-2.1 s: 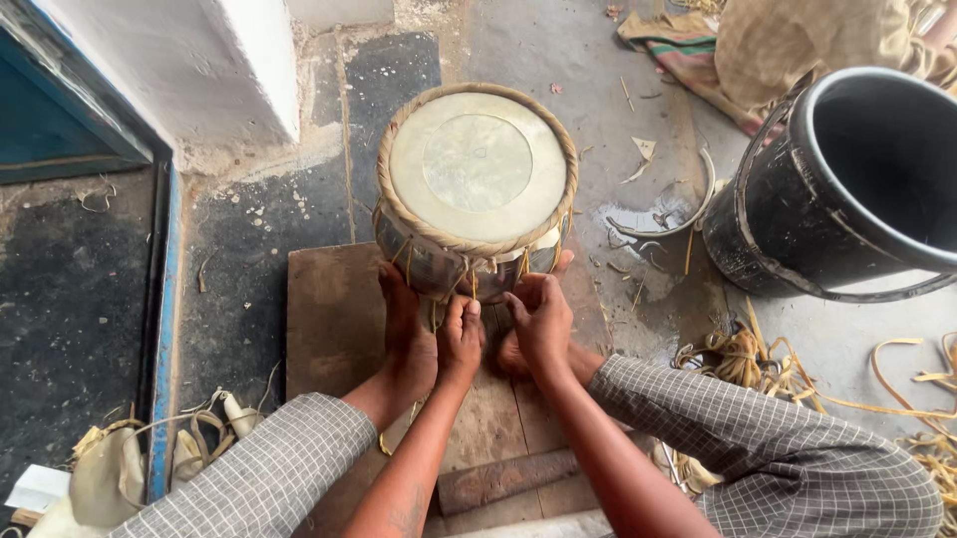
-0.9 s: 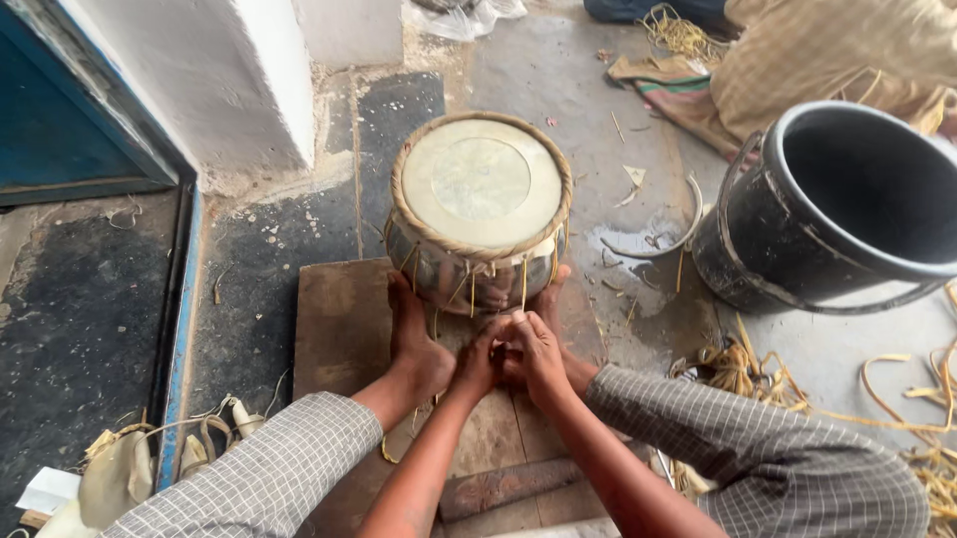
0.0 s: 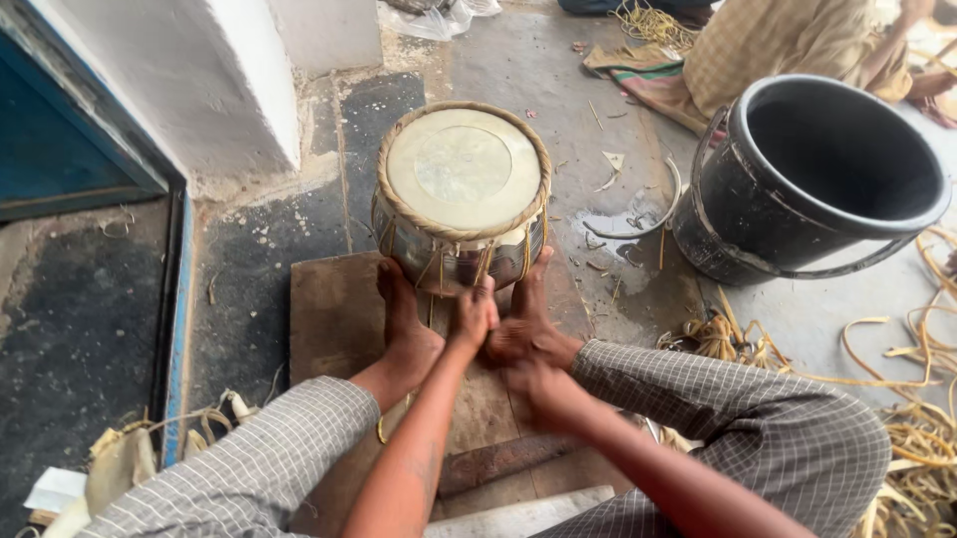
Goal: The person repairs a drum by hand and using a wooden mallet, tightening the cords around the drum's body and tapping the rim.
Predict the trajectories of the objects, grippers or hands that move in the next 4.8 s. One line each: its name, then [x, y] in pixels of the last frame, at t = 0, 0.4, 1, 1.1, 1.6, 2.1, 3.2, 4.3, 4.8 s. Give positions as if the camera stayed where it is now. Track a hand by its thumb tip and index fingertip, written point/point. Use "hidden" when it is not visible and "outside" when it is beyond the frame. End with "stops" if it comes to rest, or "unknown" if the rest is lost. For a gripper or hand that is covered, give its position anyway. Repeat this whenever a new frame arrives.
wooden mallet: [523, 453] [515, 443] [521, 231] [490, 292] [513, 446] stops
yellow lacing cord: [483, 269] [451, 266] [465, 278] [458, 293] [445, 269] [449, 265] [479, 280] [466, 257] [471, 256]
left hand: [488, 279]/[493, 305] [450, 275]/[456, 314] [465, 291]/[467, 308] [460, 288]/[463, 298] [447, 290]/[448, 293] [449, 293]/[445, 289] [480, 313]/[486, 313] [469, 267]/[470, 274] [474, 265]/[469, 270]
right hand: [520, 402]/[500, 378] [547, 461]/[530, 428] [530, 288]/[536, 229] [525, 327]/[517, 269] [506, 407]/[495, 390] [493, 266]/[507, 264] [482, 311]/[481, 299] [498, 273]/[509, 259] [502, 277]/[508, 275]

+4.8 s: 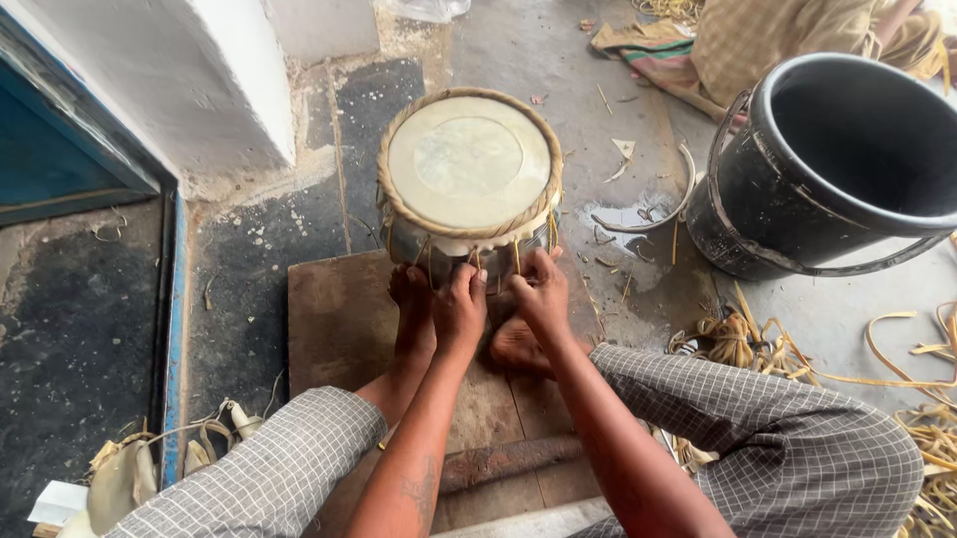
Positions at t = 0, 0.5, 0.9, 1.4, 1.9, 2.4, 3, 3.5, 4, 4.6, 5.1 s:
wooden mallet: [526, 456] [526, 456] [526, 456] [521, 460] [569, 369] [470, 280] [516, 437] [525, 442] stops
yellow lacing cord: [477, 260] [507, 253] [489, 254] [462, 266] [453, 266] [451, 268] [448, 272] [457, 273] [461, 280] [513, 278] [479, 289]
left hand: [480, 271]/[475, 275] [505, 273]/[499, 272] [487, 269]/[481, 267] [464, 275]/[463, 301] [450, 282]/[459, 309] [468, 290]/[467, 318] [449, 295]/[455, 299] [461, 294]/[462, 303] [465, 299]/[459, 302] [468, 302]/[466, 301] [478, 310]/[476, 312]
right hand: [510, 280]/[517, 278] [497, 303]/[499, 291] [496, 273]/[505, 264] [568, 486]/[533, 433] [635, 442]/[612, 373] [506, 328]/[503, 271] [565, 458]/[527, 410] [491, 276]/[503, 275] [497, 287]/[511, 286] [515, 297]/[512, 314] [508, 266]/[516, 252]

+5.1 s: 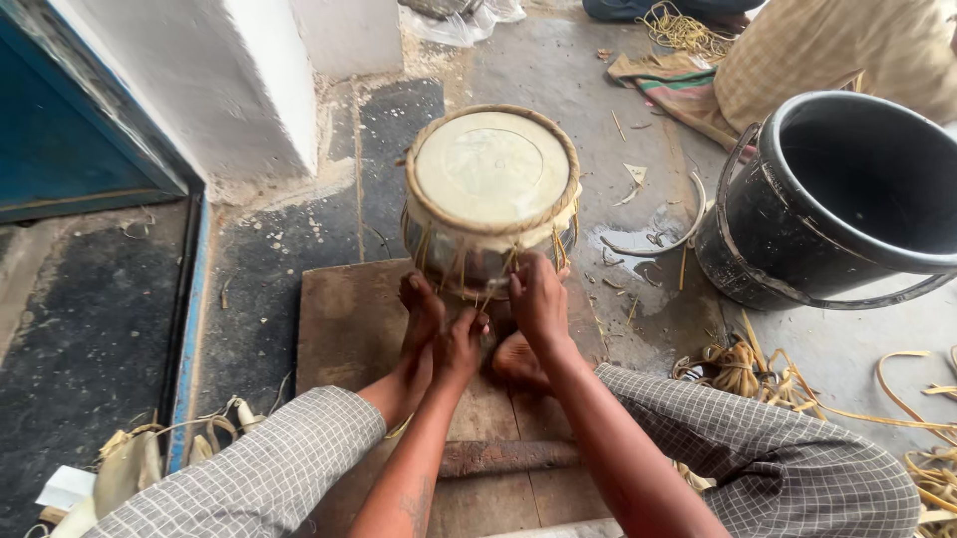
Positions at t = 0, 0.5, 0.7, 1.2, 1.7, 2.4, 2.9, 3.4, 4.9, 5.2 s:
steel drum with hide head: [490, 202] [492, 205] [487, 206] [473, 183] [485, 210] [470, 198] [483, 202] [476, 197] [459, 184] [459, 184]
wooden mallet: [526, 456] [526, 456] [526, 456] [516, 443] [551, 372] [531, 418] [540, 477] stops
yellow lacing cord: [486, 299] [489, 305] [495, 284] [467, 247] [476, 286] [461, 274] [479, 219] [471, 219] [476, 269] [478, 274]
left hand: [484, 319]/[482, 321] [484, 328]/[487, 325] [476, 305]/[479, 301] [476, 260]/[472, 278] [468, 301]/[472, 335] [457, 285]/[469, 304] [482, 234]/[487, 249] [473, 214]/[478, 229] stops
right hand: [516, 278]/[524, 265] [511, 286]/[518, 273] [497, 321]/[501, 295] [537, 456]/[512, 419] [610, 416]/[576, 346] [571, 455]/[544, 401] [526, 399]/[514, 387] [493, 326]/[495, 317] [500, 291]/[506, 294] [496, 288]/[501, 295]

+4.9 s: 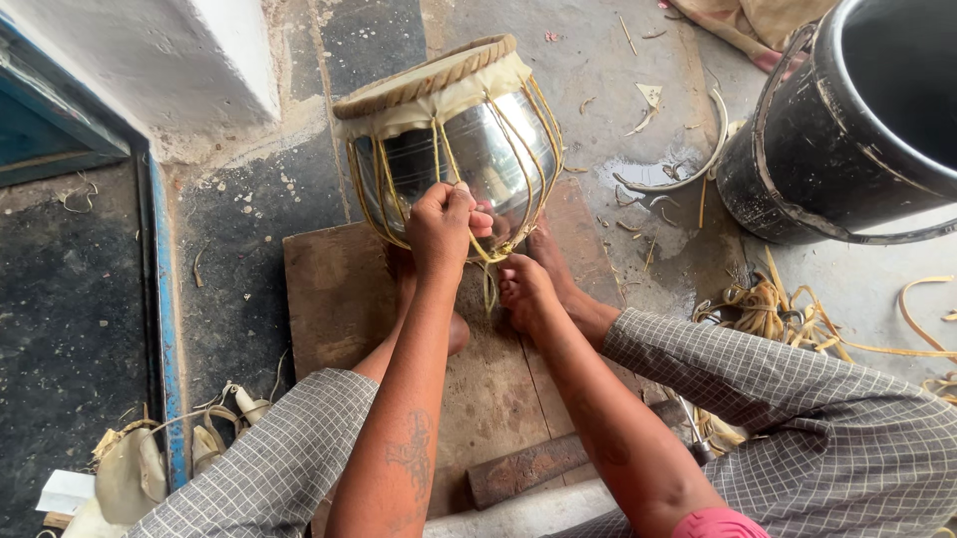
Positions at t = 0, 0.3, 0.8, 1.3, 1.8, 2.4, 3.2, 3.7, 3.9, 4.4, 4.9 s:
steel drum with hide head: [450, 146] [450, 147] [446, 148] [448, 146] [450, 153] [469, 186] [449, 175] [455, 172] [449, 161] [462, 146] [468, 151]
yellow lacing cord: [477, 244] [479, 249] [480, 248] [481, 256] [480, 263] [506, 314] [505, 357] [478, 250] [464, 251] [467, 221] [472, 220]
left hand: [464, 185]/[476, 203] [463, 186]/[475, 204] [457, 188]/[470, 204] [456, 187]/[469, 205] [456, 190]/[463, 213] [476, 228]/[469, 233] [492, 275]/[495, 281] [473, 268]/[473, 266] [457, 270]/[458, 266] [459, 232]/[456, 229] [476, 223]/[463, 240]
right hand: [504, 260]/[510, 264] [499, 258]/[505, 266] [496, 258]/[499, 266] [502, 272]/[506, 275] [480, 305]/[478, 300] [540, 353]/[529, 383] [541, 469]/[545, 492] [514, 278]/[500, 257] [474, 249]/[464, 239] [476, 241]/[491, 230] [481, 249]/[495, 239]

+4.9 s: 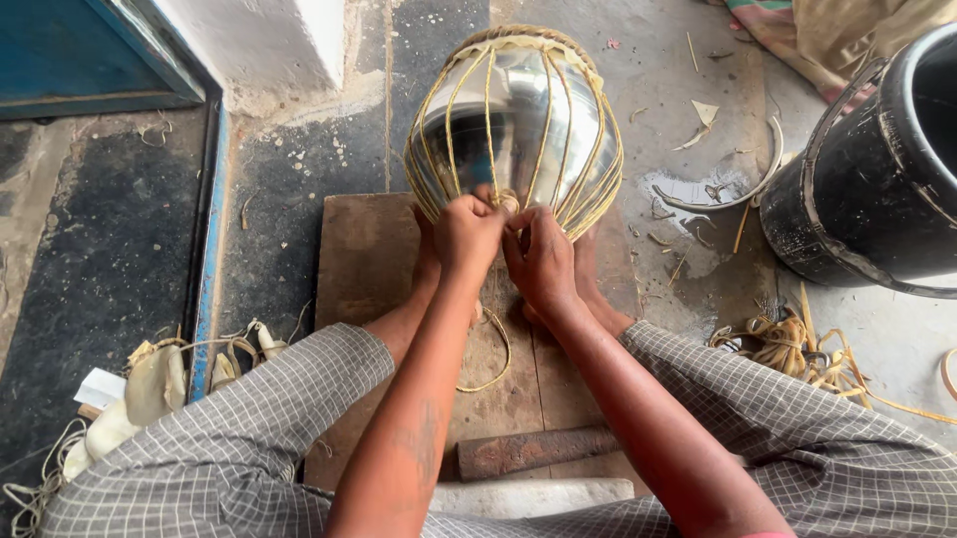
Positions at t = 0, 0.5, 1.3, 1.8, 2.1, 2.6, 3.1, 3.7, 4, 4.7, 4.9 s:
steel drum with hide head: [513, 134] [519, 138] [508, 132] [512, 134] [516, 138] [522, 142] [499, 200] [498, 218] [502, 198] [510, 177] [512, 181]
yellow lacing cord: [504, 202] [498, 236] [493, 239] [498, 205] [506, 214] [502, 229] [471, 299] [478, 315] [488, 332] [499, 260] [494, 276]
left hand: [507, 206]/[493, 220] [491, 265]/[479, 265] [491, 272]/[494, 265] [497, 219]/[495, 214] [502, 220]/[501, 220] [493, 236]/[488, 240] [498, 339]/[494, 332] [523, 342]/[505, 340] [500, 317]/[481, 282] [502, 312]/[499, 272] [504, 289]/[495, 276]
right hand: [507, 230]/[523, 223] [511, 230]/[531, 215] [512, 241]/[503, 229] [513, 223]/[526, 206] [516, 228]/[531, 216] [513, 244]/[527, 235] [573, 211]/[572, 209] [542, 268]/[562, 259] [521, 298]/[534, 290] [506, 291]/[510, 282] [534, 340]/[533, 328]

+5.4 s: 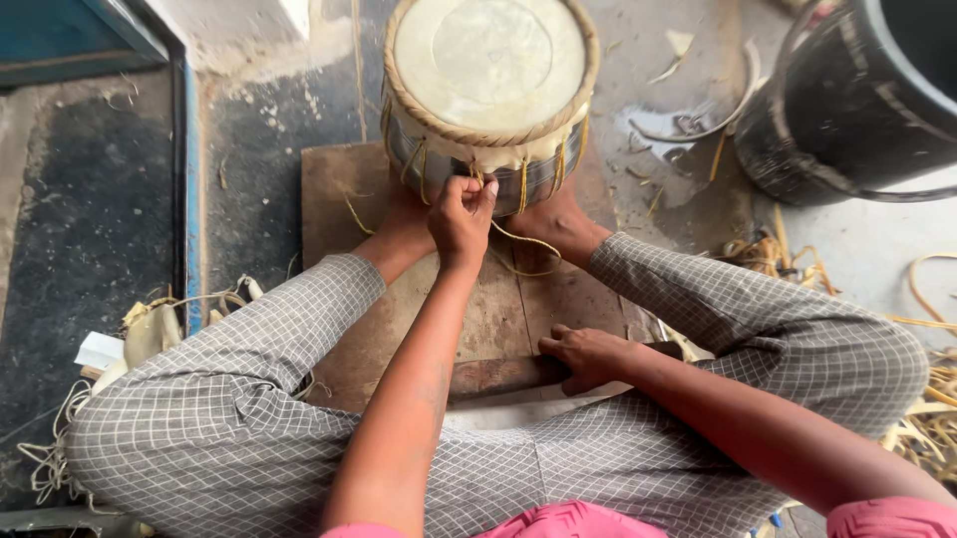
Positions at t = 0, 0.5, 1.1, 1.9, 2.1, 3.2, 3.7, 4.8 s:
steel drum with hide head: [486, 97] [477, 97] [485, 93] [480, 87] [479, 89] [481, 87] [489, 81] [486, 77]
wooden mallet: [541, 371] [592, 348] [622, 64] [534, 358] stops
yellow lacing cord: [478, 176] [473, 172] [474, 175] [473, 172] [474, 172] [484, 211] [496, 186] [509, 165]
left hand: [493, 183]/[475, 188] [478, 182]/[470, 186] [473, 186]/[486, 198] [475, 179]/[477, 191] [478, 178]/[473, 188] [448, 197]/[410, 120] [487, 205]/[409, 120] [506, 175]/[508, 170]
right hand: [572, 388]/[549, 351] [653, 370]/[627, 327] [591, 179]/[655, 90] [542, 285]/[539, 278] [525, 177]/[537, 172] [508, 176]/[521, 181] [504, 193]/[518, 187] [505, 177]/[522, 171]

